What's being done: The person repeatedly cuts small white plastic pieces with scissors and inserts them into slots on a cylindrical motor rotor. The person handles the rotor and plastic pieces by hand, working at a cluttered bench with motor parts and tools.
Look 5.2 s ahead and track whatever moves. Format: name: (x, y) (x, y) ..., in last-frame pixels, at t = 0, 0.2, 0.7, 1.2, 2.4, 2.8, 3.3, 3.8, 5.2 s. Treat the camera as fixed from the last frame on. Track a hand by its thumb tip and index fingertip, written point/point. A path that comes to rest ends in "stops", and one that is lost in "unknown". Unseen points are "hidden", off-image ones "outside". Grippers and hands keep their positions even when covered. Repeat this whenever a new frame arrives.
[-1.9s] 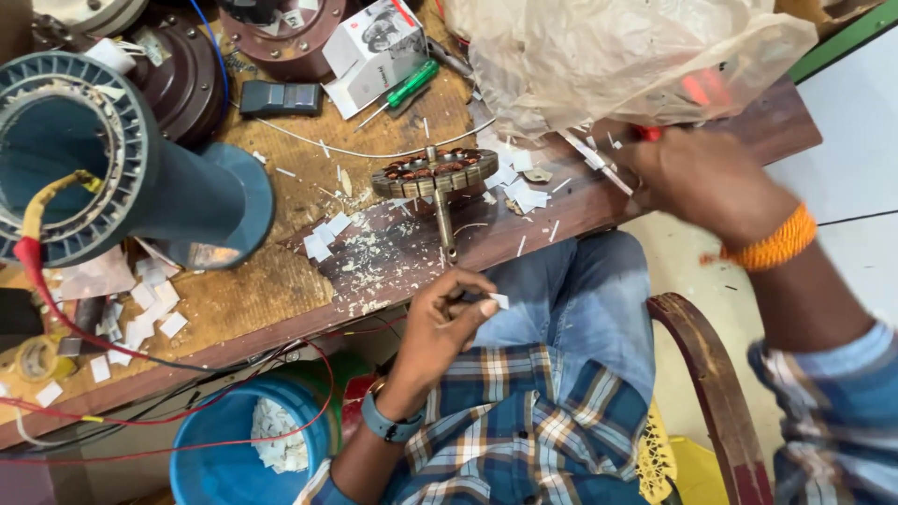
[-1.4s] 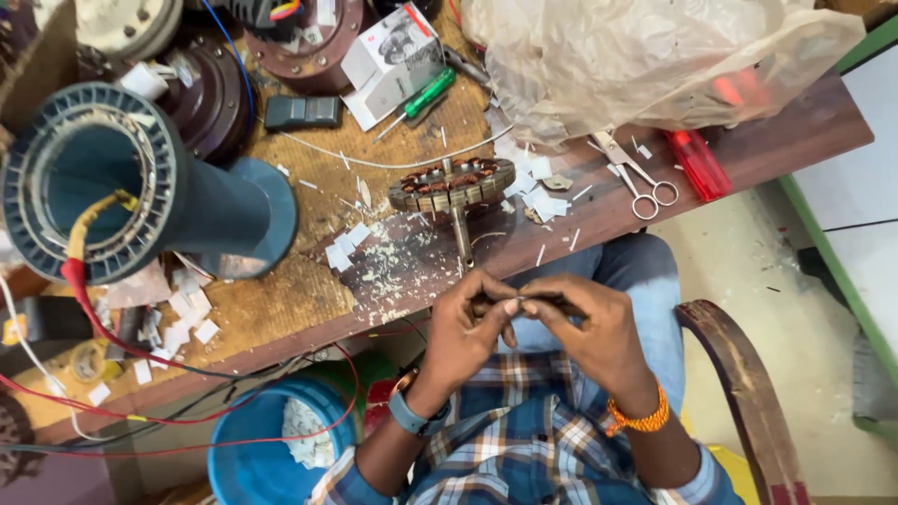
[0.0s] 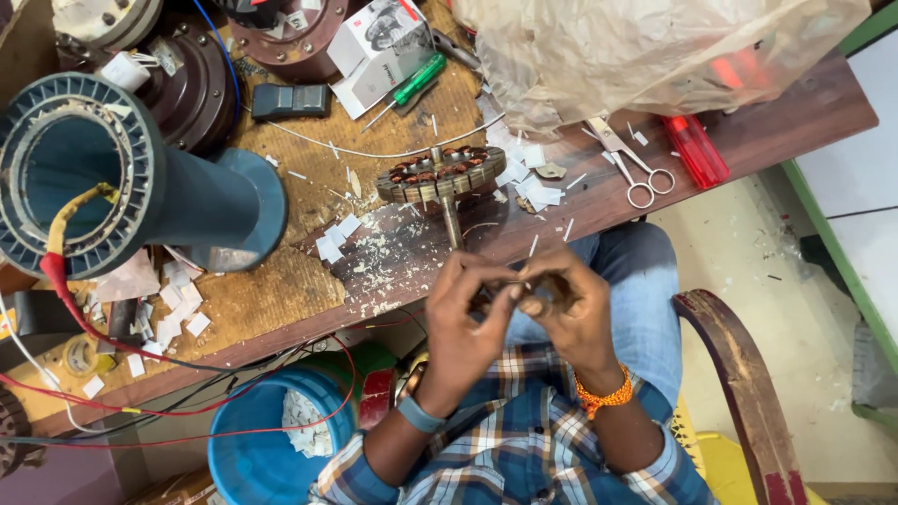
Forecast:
small white plastic piece: (525, 286) (528, 278) (510, 292) (504, 296) (497, 327) (545, 306) (524, 230) (470, 223) (477, 203)
left hand: (515, 286)/(512, 273) (521, 282)/(517, 273) (503, 296)/(506, 290) (489, 305)/(488, 303) (491, 338)/(490, 331) (477, 248)/(491, 206) (442, 205)/(441, 150) (440, 209)/(447, 153) (452, 201)/(469, 163)
right hand: (523, 290)/(528, 273) (532, 272)/(540, 258) (516, 293)/(521, 287) (511, 292)/(512, 280) (504, 322)/(505, 320) (559, 305)/(549, 278) (528, 225)/(534, 220) (485, 221)/(482, 216) (508, 203)/(485, 194)

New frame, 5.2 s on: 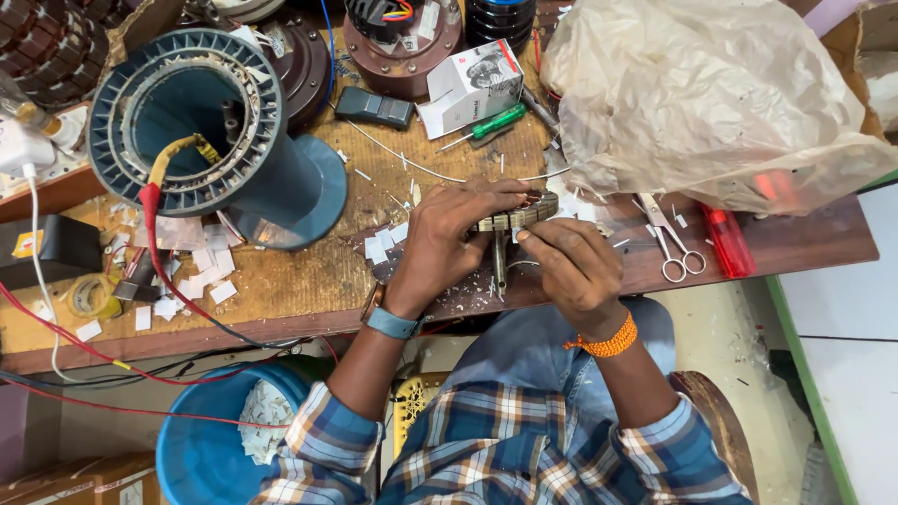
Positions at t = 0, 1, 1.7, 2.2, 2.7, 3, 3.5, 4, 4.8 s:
motor rotor with shaft: (502, 215) (521, 212) (533, 211) (531, 207) (525, 207) (511, 212) (501, 222) (501, 226) (516, 231)
small white plastic piece: (516, 234) (538, 231) hidden hidden hidden hidden hidden hidden hidden
left hand: (487, 228)/(519, 195) (503, 242)/(529, 187) (508, 231)/(542, 186) (518, 222)/(542, 187) (516, 228)/(541, 186) (513, 240)/(537, 181) (500, 241)/(486, 200) (496, 243)/(491, 201) (506, 247)/(495, 220)
right hand: (544, 241)/(528, 226) (547, 237)/(545, 230) (570, 246)/(549, 227) (554, 237)/(546, 222) (531, 242)/(531, 222) (529, 228)/(544, 201) (517, 240)/(523, 196) (508, 235)/(524, 200) (541, 237)/(543, 221)

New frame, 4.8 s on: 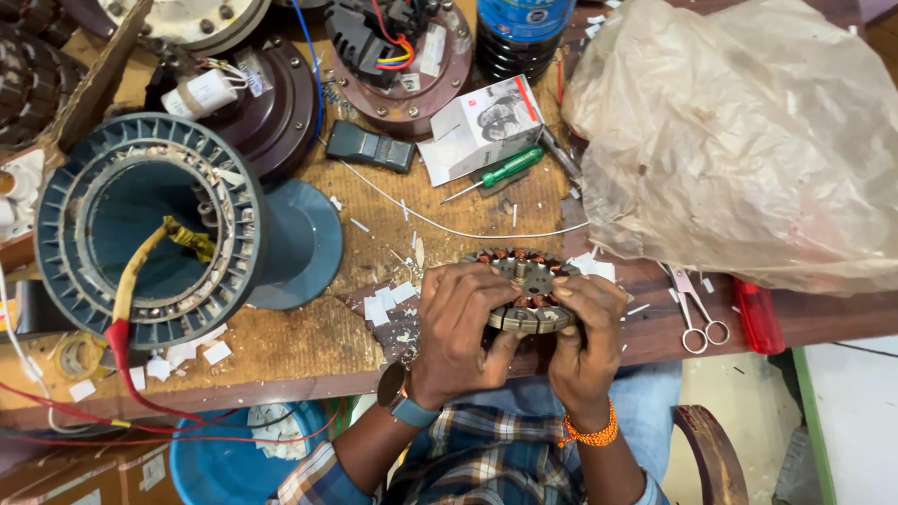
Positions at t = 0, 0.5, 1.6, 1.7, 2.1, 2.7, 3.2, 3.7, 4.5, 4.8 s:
motor rotor with shaft: (530, 292) (527, 290) (519, 280) (512, 279) (491, 274) (494, 258) (486, 274) (481, 283) stops
small white plastic piece: hidden hidden hidden hidden hidden hidden hidden (564, 370) (597, 443) (610, 472)
left hand: (519, 323)/(508, 291) (516, 326)/(532, 299) (517, 306)/(526, 278) (510, 311)/(529, 275) (477, 302)/(491, 249) (478, 286)/(507, 252) (493, 353)/(507, 284) (497, 453)/(492, 418) (569, 484)/(582, 451) (588, 493)/(618, 476)
right hand: (559, 312)/(561, 292) (561, 312)/(561, 286) (570, 297)/(566, 266) (568, 295)/(573, 257) (560, 304)/(564, 285) (652, 315)/(640, 311) (582, 304)/(578, 280) (576, 377)/(571, 371) (603, 442)/(611, 448) (592, 475)/(607, 465)

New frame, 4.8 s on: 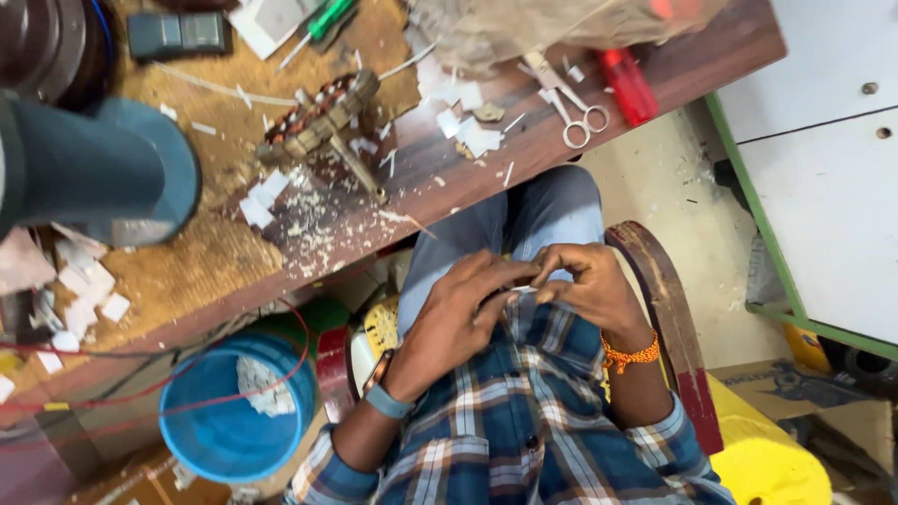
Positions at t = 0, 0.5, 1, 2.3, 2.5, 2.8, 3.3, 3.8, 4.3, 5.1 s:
steel scissors: (564, 98) (564, 119) (506, 248) (557, 232) (576, 191) (553, 197) (530, 211) (489, 231) (469, 276) (491, 266)
small white plastic piece: (535, 281) (490, 270) (471, 225) (453, 223) (470, 257) (482, 265) (470, 255) (458, 243) (435, 237) (422, 223)
left hand: (511, 299)/(531, 271) (491, 276)/(494, 258) (463, 226)/(464, 214) (450, 220)/(459, 202) (475, 266)/(465, 212) (482, 272)/(476, 261) (478, 278)/(483, 266) (452, 242)/(454, 231) (426, 232)/(428, 223) (413, 218)/(417, 210)
right hand: (528, 295)/(540, 283) (582, 178)/(608, 111) (516, 330)/(501, 290) (525, 280)/(509, 262) (508, 260)/(505, 224) (496, 260)/(494, 232) (488, 265)/(484, 240) (486, 303)/(465, 262) (486, 335)/(462, 308) (508, 319)/(492, 306)

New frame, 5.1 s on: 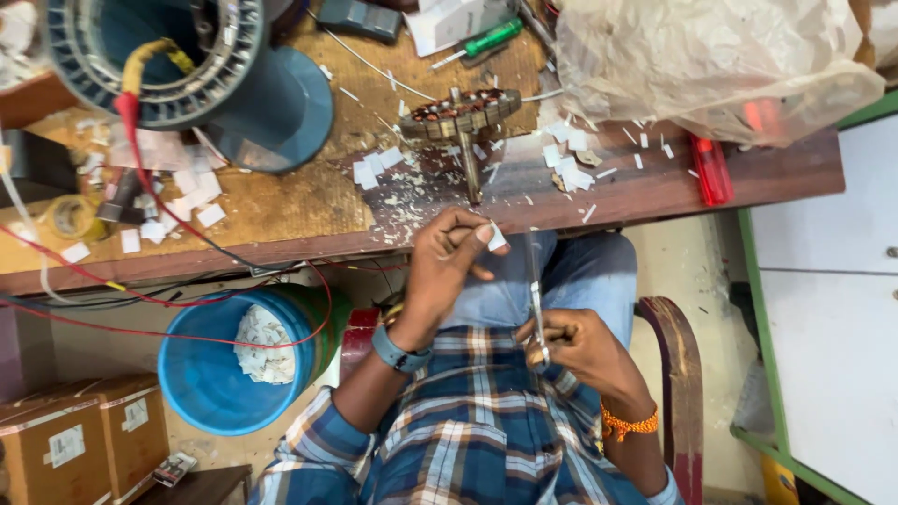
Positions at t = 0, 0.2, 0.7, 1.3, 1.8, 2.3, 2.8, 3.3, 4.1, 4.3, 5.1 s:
steel scissors: (536, 297) (568, 259) (520, 299) (547, 312) (647, 153) (638, 155) stops
small white plastic piece: (495, 237) (493, 222) (505, 242) (500, 244) (508, 274) (497, 270) (499, 274) (512, 260) (516, 276) (511, 285) (513, 278)
left hand: (491, 230)/(494, 225) (486, 228)/(485, 222) (496, 240)/(497, 235) (493, 235)/(495, 234) (502, 273)/(498, 268) (494, 269)/(494, 260) (492, 269)/(494, 268) (503, 268)/(501, 259) (510, 274)/(511, 266) (507, 288)/(505, 283) (506, 294)/(507, 273)
right hand: (532, 352)/(521, 335) (535, 327)/(527, 307) (514, 377)/(502, 339) (549, 357)/(529, 338) (658, 184)/(664, 174) (510, 275)/(506, 257) (508, 272)/(511, 260) (518, 255)/(513, 252) (519, 265)/(531, 261) (516, 285)/(529, 277) (521, 281)/(526, 272)

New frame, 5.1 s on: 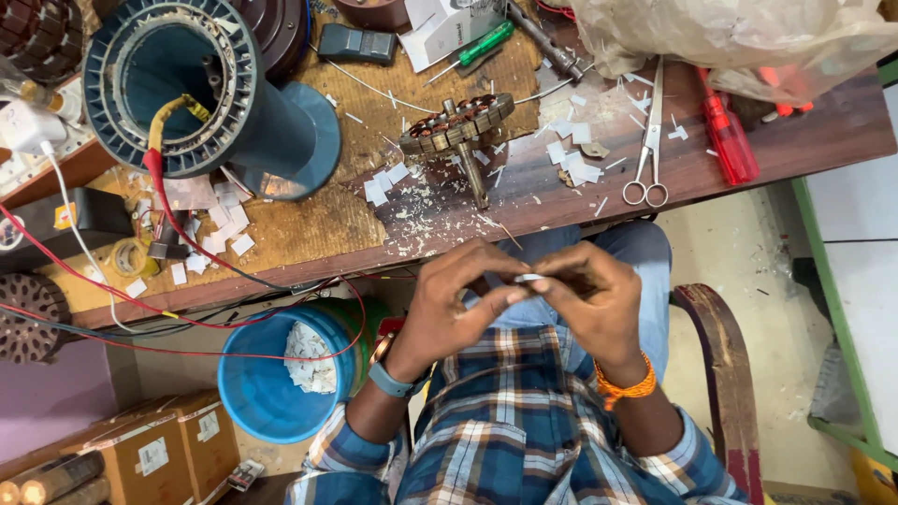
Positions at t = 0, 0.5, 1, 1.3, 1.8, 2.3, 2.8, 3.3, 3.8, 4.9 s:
motor rotor with shaft: (457, 126) (457, 126) (458, 124) (464, 140) (466, 155) (470, 150) (477, 155) (472, 164) (492, 171) (490, 163)
small white plastic piece: (528, 278) (530, 295) (593, 216) (520, 179) (488, 175) (500, 156) (503, 163) (493, 169) (510, 173) hidden
left hand: (520, 295)/(520, 273) (522, 296)/(519, 289) (456, 140)/(466, 63) (468, 159)/(449, 62) (477, 180)/(472, 126) (486, 167)/(487, 136) (485, 172)/(493, 136) (487, 179)/(490, 130) (506, 186)/(502, 149) (505, 188)/(500, 134)
right hand: (537, 280)/(542, 271) (536, 287)/(538, 289) (597, 219)/(605, 210) (530, 181)/(533, 172) (497, 171)/(500, 163) (513, 153)/(516, 150) (518, 160)/(513, 153) (509, 170)/(508, 155) (532, 178)/(527, 164) (529, 180)/(514, 170)

